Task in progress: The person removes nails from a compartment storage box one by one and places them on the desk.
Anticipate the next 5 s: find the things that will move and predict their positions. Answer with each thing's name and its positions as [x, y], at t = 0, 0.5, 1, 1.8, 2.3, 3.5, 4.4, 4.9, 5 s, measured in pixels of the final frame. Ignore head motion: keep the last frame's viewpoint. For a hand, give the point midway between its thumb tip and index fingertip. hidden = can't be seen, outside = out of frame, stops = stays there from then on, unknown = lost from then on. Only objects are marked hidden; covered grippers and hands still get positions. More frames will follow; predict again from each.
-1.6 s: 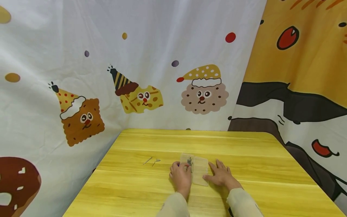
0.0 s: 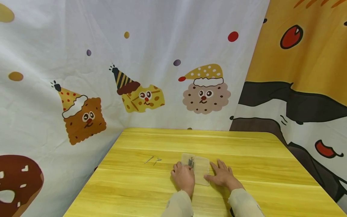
long silver nail: hidden hidden hidden [183, 153] [171, 148] [147, 154] [148, 159] stops
left hand: [193, 170] [192, 171] [191, 167] [182, 158] [170, 153] [144, 158] [144, 162] [145, 157] [147, 155]

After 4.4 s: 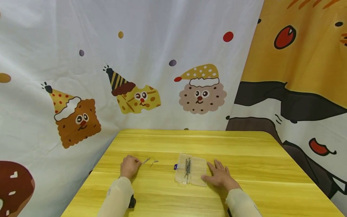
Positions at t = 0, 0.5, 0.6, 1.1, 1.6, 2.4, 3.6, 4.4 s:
left hand: [141, 164] [141, 159] [143, 157] [161, 152] [179, 156] [189, 167] [190, 172] [189, 173]

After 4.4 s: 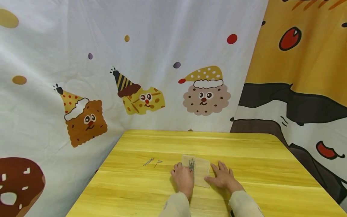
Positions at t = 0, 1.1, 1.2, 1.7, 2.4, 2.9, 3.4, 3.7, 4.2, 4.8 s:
long silver nail: hidden hidden hidden [186, 156] [159, 149] [147, 157] [144, 162] stops
left hand: [192, 174] [190, 170] [189, 169] [183, 161] [156, 153] [143, 160] [140, 165] [140, 166] [140, 165] [161, 153]

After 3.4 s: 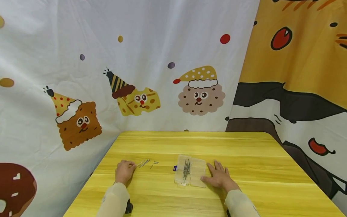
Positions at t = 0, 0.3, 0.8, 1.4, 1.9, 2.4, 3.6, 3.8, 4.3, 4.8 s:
left hand: [136, 167] [135, 168] [135, 167] [156, 154] [184, 162] [188, 171] [189, 173] [188, 174] [188, 171] [186, 166]

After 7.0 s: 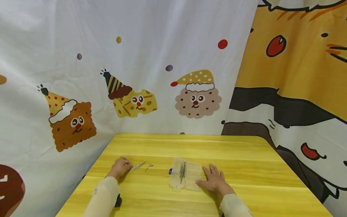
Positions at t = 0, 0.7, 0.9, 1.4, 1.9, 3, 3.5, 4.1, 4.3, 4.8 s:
left hand: [132, 167] [135, 152] [147, 148] [177, 160] [186, 173] [184, 175] [183, 177] [182, 176] [182, 175] [182, 173]

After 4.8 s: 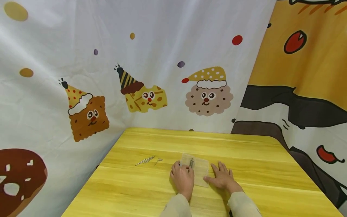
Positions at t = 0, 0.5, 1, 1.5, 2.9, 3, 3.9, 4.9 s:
long silver nail: hidden [183, 159] [177, 152] [160, 147] [139, 161] [139, 161] hidden [138, 163]
left hand: [190, 169] [182, 161] [176, 155] [158, 150] [135, 163] [135, 163] [152, 148] [197, 164]

